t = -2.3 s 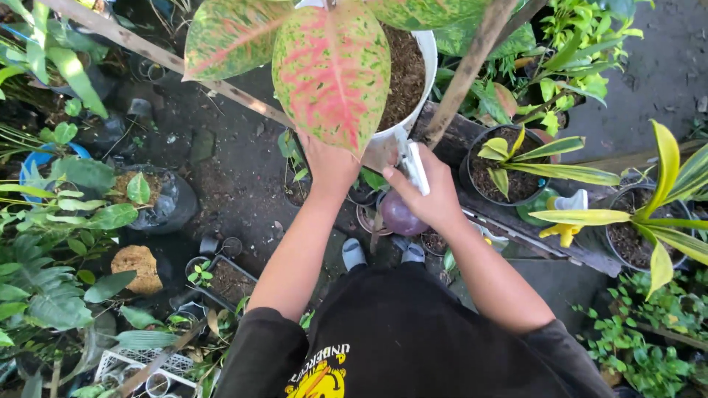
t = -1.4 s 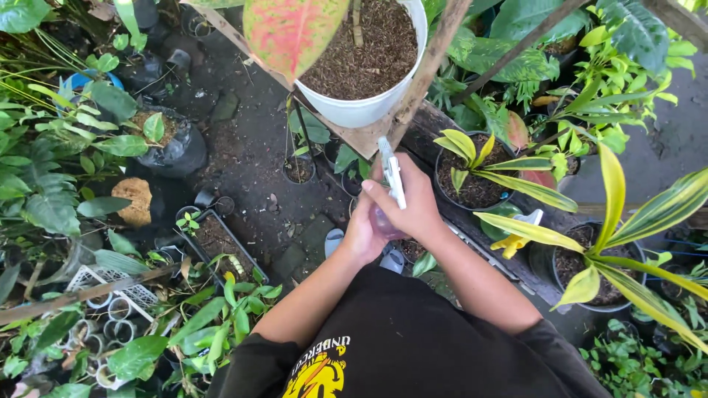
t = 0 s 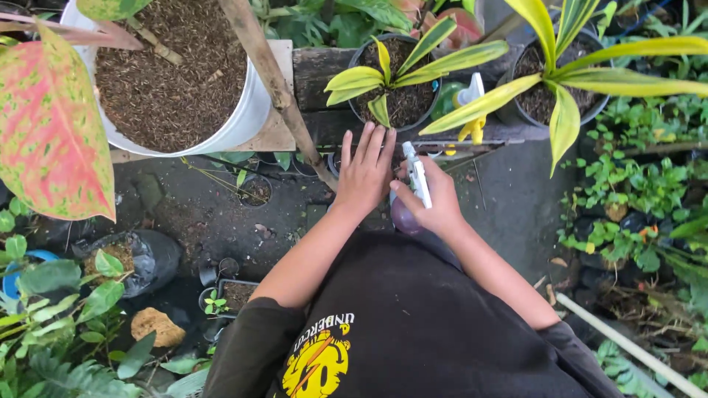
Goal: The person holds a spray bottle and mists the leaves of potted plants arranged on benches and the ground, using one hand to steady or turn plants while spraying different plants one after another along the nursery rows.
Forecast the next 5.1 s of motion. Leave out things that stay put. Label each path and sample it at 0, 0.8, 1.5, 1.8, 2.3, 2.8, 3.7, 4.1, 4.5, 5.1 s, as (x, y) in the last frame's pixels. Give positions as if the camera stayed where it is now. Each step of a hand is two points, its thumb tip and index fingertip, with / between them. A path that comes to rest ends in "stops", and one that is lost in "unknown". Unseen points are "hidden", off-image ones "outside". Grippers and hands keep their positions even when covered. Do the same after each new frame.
purple spray bottle with white trigger: (410, 202) (404, 198) (423, 187) (437, 179) (434, 175) (418, 182) (434, 194) (539, 223) (563, 215) (546, 187)
left hand: (385, 166)/(390, 131) (385, 140)/(391, 126) (388, 113)/(365, 96) (374, 131)/(376, 111) (381, 136)/(378, 111) (395, 165)/(396, 125) (392, 176)/(392, 123) (494, 195)/(503, 173) (516, 156)/(551, 120) (515, 159)/(553, 123)
right hand: (394, 186)/(404, 169) (390, 179)/(402, 164) (401, 174)/(409, 151) (412, 171)/(416, 144) (409, 168)/(414, 145) (400, 167)/(410, 142) (417, 198)/(426, 165) (524, 213)/(533, 184) (550, 199)/(562, 177) (536, 166)/(547, 148)

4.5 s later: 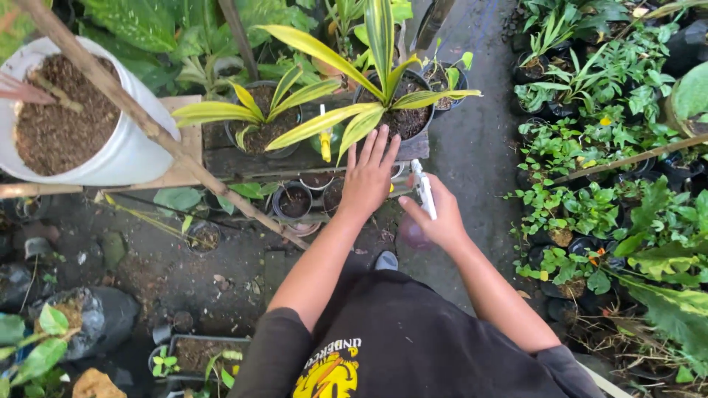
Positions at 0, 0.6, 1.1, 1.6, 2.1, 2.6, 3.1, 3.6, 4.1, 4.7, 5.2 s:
purple spray bottle with white trigger: (417, 214) (400, 191) (397, 194) (411, 189) (411, 192) (406, 188) (415, 180) (436, 178) (444, 175) (456, 178) (498, 167)
left hand: (383, 171)/(396, 137) (380, 173)/(396, 138) (378, 173)/(392, 138) (387, 167)/(394, 137) (385, 150)/(386, 134) (378, 155)/(386, 137) (378, 171)/(383, 135) (399, 189)/(389, 158) (399, 188)/(390, 141) (398, 154)/(392, 112) (435, 88)/(413, 41)
right hand: (403, 201)/(411, 181) (387, 174)/(396, 159) (385, 177)/(394, 166) (397, 176)/(405, 166) (396, 180)/(403, 170) (394, 175)/(402, 166) (400, 168)/(405, 156) (418, 173)/(420, 157) (421, 171)/(424, 151) (436, 177)/(435, 149) (477, 167)/(473, 134)

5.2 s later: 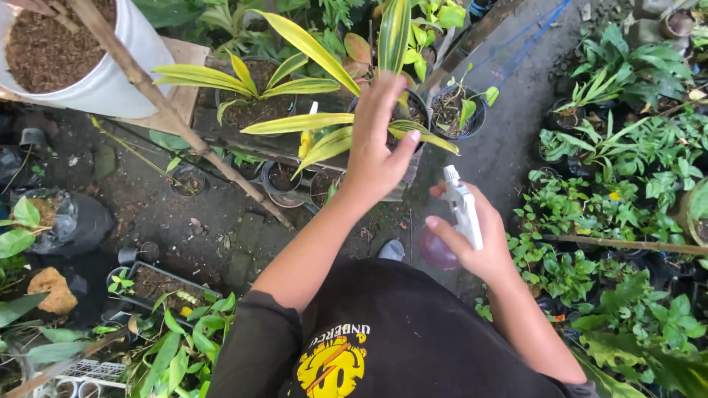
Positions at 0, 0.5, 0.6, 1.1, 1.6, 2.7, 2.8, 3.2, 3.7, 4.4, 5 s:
purple spray bottle with white trigger: (451, 230) (495, 210) (518, 179) (481, 155) (478, 144) (474, 150) (475, 153) (473, 160) (478, 164) (470, 154) (476, 147)
left hand: (414, 132)/(400, 80) (407, 194)/(411, 166) (406, 194)/(411, 167) (414, 177)/(398, 157) (403, 160)/(384, 123) (396, 121)/(388, 119) (399, 121)/(391, 121) (403, 121)/(399, 147) (420, 150)/(409, 152) (436, 156)/(395, 143) (437, 152)/(399, 135)
right hand: (431, 223)/(440, 188) (473, 211)/(475, 172) (494, 182)/(492, 141) (459, 153)/(444, 136) (458, 148)/(441, 135) (453, 155)/(444, 142) (451, 157)/(443, 142) (449, 168)/(443, 150) (454, 165)/(446, 147) (443, 160)/(433, 138) (445, 154)/(433, 133)

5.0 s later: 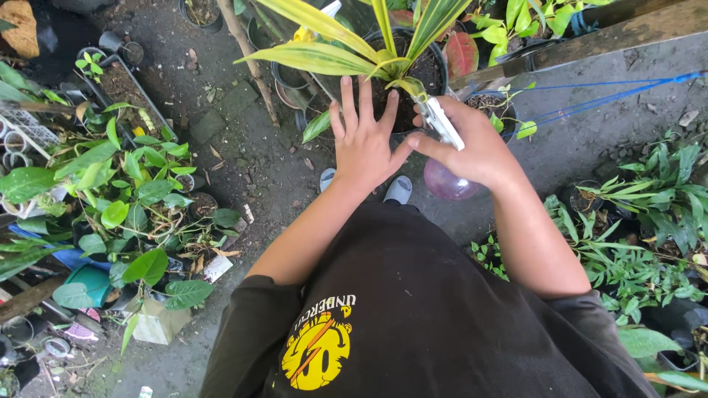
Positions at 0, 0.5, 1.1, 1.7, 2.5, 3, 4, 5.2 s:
purple spray bottle with white trigger: (447, 158) (449, 161) (452, 171) (446, 177) (391, 182) (376, 176) (472, 201) outside
left hand: (415, 138)/(392, 94) (419, 138)/(395, 93) (418, 139)/(398, 97) (411, 149)/(398, 117) (356, 140)/(356, 117) (346, 149)/(351, 115) (441, 179)/(466, 195) (666, 102)/(660, 85)
right hand: (414, 143)/(420, 115) (417, 148)/(424, 122) (425, 163)/(430, 140) (426, 167)/(431, 148) (375, 167)/(387, 154) (365, 159)/(381, 146) (449, 209)/(493, 158) outside

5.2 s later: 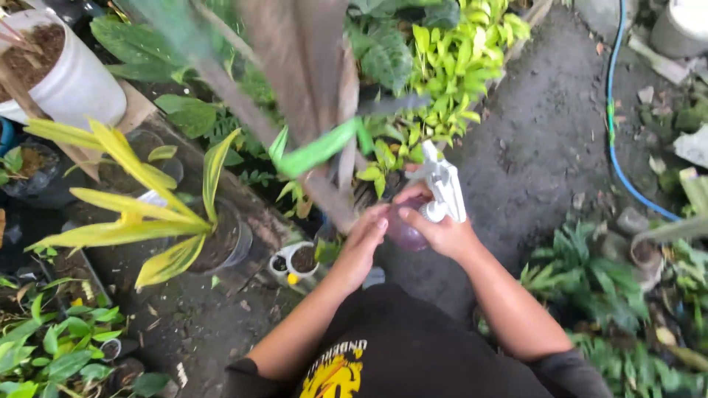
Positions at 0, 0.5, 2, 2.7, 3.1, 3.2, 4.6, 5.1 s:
purple spray bottle with white trigger: (423, 210) (445, 148) (419, 11) outside outside outside outside outside
left hand: (381, 222)/(391, 208) (427, 155)/(426, 144) outside outside outside outside outside outside
right hand: (405, 215)/(410, 179) (433, 163)/(423, 135) (410, 16)/outside outside outside outside outside outside

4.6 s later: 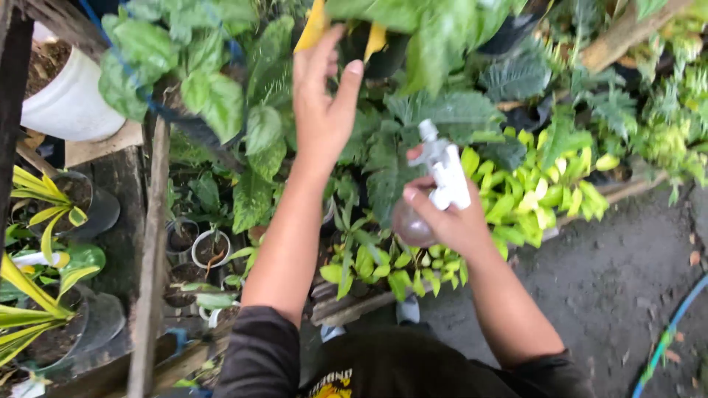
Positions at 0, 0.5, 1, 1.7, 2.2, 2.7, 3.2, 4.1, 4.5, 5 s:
purple spray bottle with white trigger: (427, 203) (470, 179) (489, 176) (464, 145) (468, 153) (480, 151) (506, 167) (500, 253) (532, 252) (608, 175)
black hanging pot with green and yellowed leaves: (371, 42) (412, 38) (376, 40) (390, 45) (377, 47) (377, 48) (365, 40) (381, 48) stops
left hand: (357, 64)/(338, 30) (392, 58)/(382, 36) (324, 35)/(323, 30) (406, 50)/(350, 53) (374, 58)/(325, 60) (368, 55)/(331, 51) (347, 44)/(304, 37) (398, 292)/(390, 283) (403, 287)/(393, 274) (517, 77)/(463, 66)
right hand: (408, 198)/(418, 157) (450, 180)/(446, 134) (469, 175)/(468, 127) (440, 133)/(442, 97) (447, 144)/(447, 101) (460, 147)/(462, 99) (487, 160)/(491, 114) (486, 245)/(488, 211) (515, 244)/(519, 208) (590, 169)/(590, 133)

